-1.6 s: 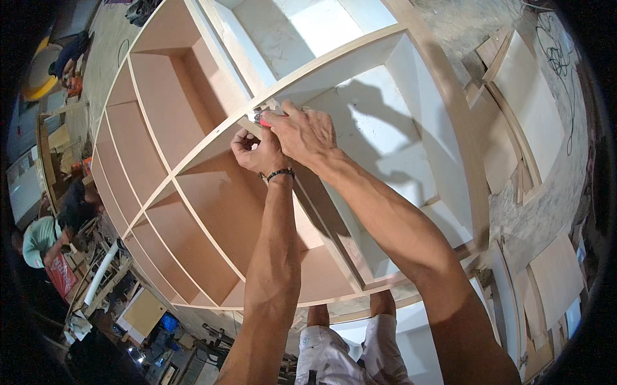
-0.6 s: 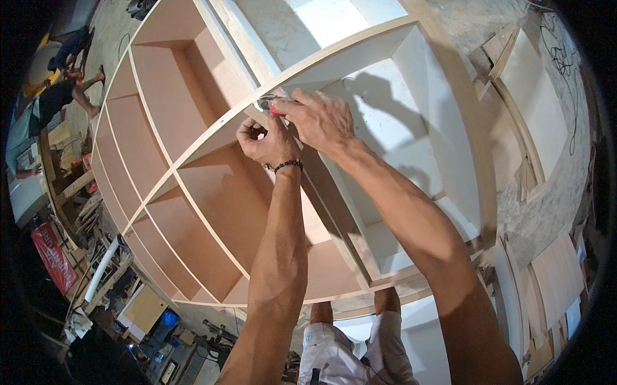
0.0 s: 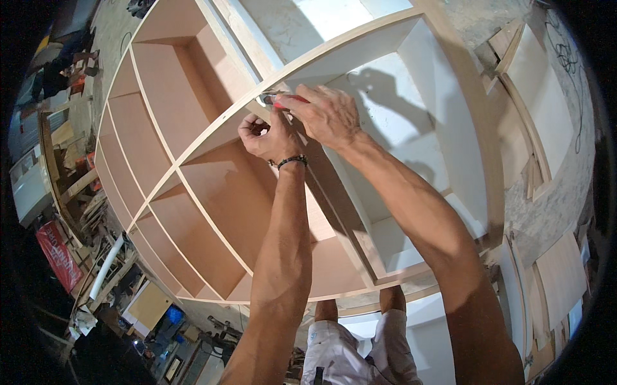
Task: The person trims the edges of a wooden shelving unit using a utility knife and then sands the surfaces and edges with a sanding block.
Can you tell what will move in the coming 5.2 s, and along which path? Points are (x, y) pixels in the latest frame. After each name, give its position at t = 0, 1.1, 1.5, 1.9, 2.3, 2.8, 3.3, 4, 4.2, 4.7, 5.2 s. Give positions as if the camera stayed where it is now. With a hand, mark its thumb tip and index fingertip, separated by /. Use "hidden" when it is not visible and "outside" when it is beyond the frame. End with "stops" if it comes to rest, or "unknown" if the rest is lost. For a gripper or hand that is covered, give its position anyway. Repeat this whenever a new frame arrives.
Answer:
red utility knife: (287, 100) (273, 79) (252, 79) (296, 36) (320, 82) (285, 90) (285, 90) (285, 91) (282, 91) (284, 89) (277, 90)
thin wood edging strip: (259, 112) (262, 110) (261, 113) (265, 112) (267, 114) (273, 114) stops
left hand: (274, 102)/(258, 114) (275, 104)/(258, 115) (276, 104)/(258, 116) (277, 108)/(265, 116) (277, 111)/(265, 118) (280, 110)/(267, 116) stops
right hand: (300, 109)/(282, 99) (264, 98)/(276, 98) (256, 95)/(267, 94) (278, 57)/(295, 62) (319, 91)/(329, 78) (301, 85)/(299, 80) (298, 88)/(297, 80) (298, 87)/(298, 81) (297, 88)/(296, 81) (298, 88)/(297, 79) (291, 83)/(294, 81)

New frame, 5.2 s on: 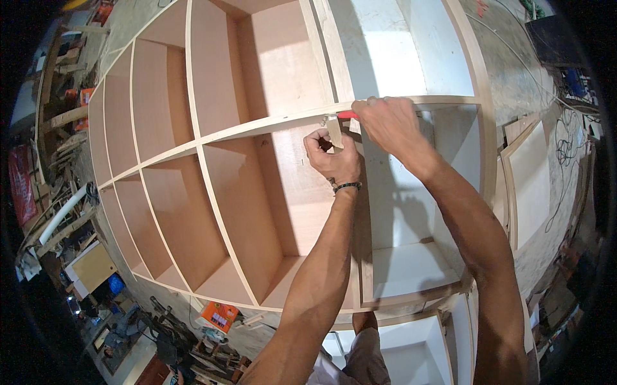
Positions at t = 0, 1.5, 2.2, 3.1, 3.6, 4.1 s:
red utility knife: (347, 115) (355, 99) (352, 100) (350, 90) (349, 127) (337, 100)
small glue bottle: hidden (329, 129) (327, 127) (321, 121) (299, 229) (282, 308)
left hand: (341, 135)/(328, 134) (346, 131)/(335, 128) (346, 130)/(334, 128) (348, 116)/(316, 113) (317, 101)/(319, 109) (294, 303)/(290, 305)
right hand: (364, 115)/(365, 113) (339, 115)/(345, 120) (337, 114)/(346, 123) (336, 106)/(355, 109) (330, 140)/(350, 140) (333, 113)/(347, 104)

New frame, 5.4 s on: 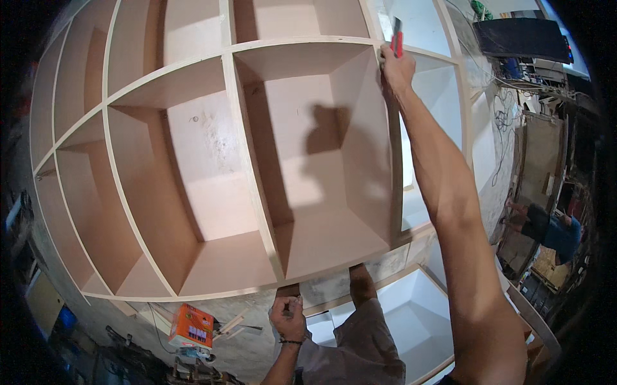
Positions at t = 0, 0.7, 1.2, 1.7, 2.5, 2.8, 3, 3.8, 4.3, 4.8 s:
red utility knife: (397, 41) (385, 36) (390, 35) (410, 155) outside outside outside (424, 383) outside outside
small glue bottle: (287, 310) (297, 307) (303, 305) (275, 305) hidden hidden hidden hidden hidden hidden
left hand: (299, 300)/(295, 303) (309, 297)/(304, 301) (313, 293)/(310, 297) (281, 295)/(279, 304) outside outside outside unknown
right hand: (384, 50)/(384, 57) (372, 48)/(383, 56) (372, 40)/(383, 54) (389, 161)/(397, 164) outside outside outside (422, 377)/(425, 378) outside outside

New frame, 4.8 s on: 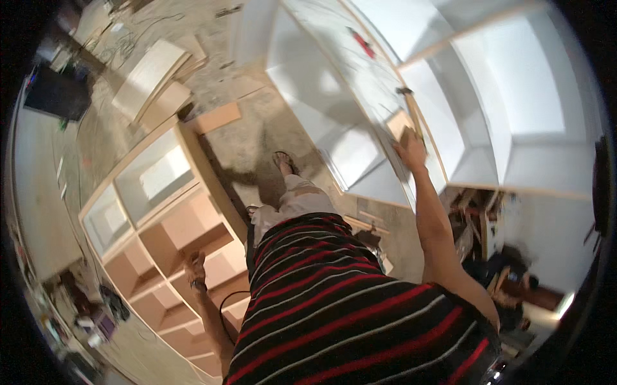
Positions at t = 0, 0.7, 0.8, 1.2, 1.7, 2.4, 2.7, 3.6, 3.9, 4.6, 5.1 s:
plain wooden block: (399, 125) (400, 124) (402, 123) (419, 110) (230, 181) (244, 154) (359, 74) outside hidden hidden hidden
left hand: (206, 249)/(201, 248) (203, 273)/(199, 272) (207, 273)/(203, 272) (210, 274)/(208, 275) (210, 194)/(196, 176) (224, 170)/(218, 169) (228, 206)/(221, 206) (203, 142)/(205, 149) (155, 105)/(158, 111) (148, 155)/(155, 155) (70, 171)/(73, 172)
right hand: (398, 145)/(412, 129) (391, 139)/(406, 126) (396, 136)/(406, 125) (419, 115)/(431, 109) (236, 165)/(220, 171) (277, 147)/(273, 138) (376, 78)/(381, 81) outside outside (155, 34)/(158, 34) (77, 93)/(78, 92)

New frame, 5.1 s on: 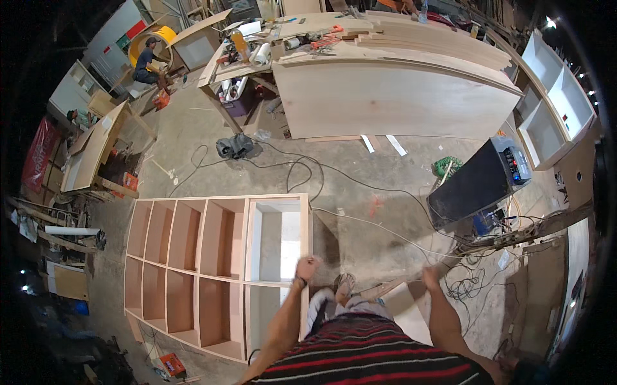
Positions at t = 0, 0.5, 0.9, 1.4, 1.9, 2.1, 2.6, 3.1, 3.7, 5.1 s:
sanding block with maroon sandpaper: (293, 60) (293, 60) (293, 60) (293, 60) (287, 56) (276, 66) (262, 150) (234, 207) (239, 290) (296, 296)
left hand: (320, 263)/(320, 262) (292, 255)/(287, 265) (310, 137)/(307, 142) (280, 117)/(277, 122) (290, 126)/(288, 133) (281, 117)/(277, 124) (259, 151)/(261, 155) (326, 196)/(334, 202) (329, 236)/(340, 250) (316, 248)/(320, 251)
right hand: (423, 271)/(423, 271) (365, 192)/(364, 191) (372, 127)/(377, 126) (297, 56)/(298, 49) (295, 55)/(288, 53) (283, 62)/(279, 65) (269, 142)/(249, 153) (240, 208)/(231, 216) (239, 288)/(232, 294) (296, 288)/(290, 302)

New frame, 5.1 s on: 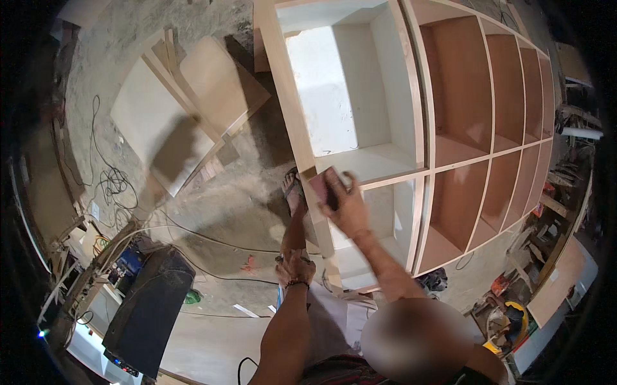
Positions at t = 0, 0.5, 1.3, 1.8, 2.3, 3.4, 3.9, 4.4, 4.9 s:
small glue bottle: hidden hidden hidden hidden (307, 263) (304, 260) (306, 262) (299, 253) (297, 253)
sanding block with maroon sandpaper: (326, 189) (287, 70) (295, 118) (340, 242) (406, 183) (425, 227) (411, 275) (417, 273) (443, 263)
right hand: (330, 200)/(338, 170) (281, 75)/(287, 51) (291, 124)/(295, 100) (338, 246)/(335, 230) (404, 195)/(397, 178) (419, 236)/(429, 222) (403, 283)/(415, 272) (416, 271)/(420, 272) (450, 260)/(451, 258)

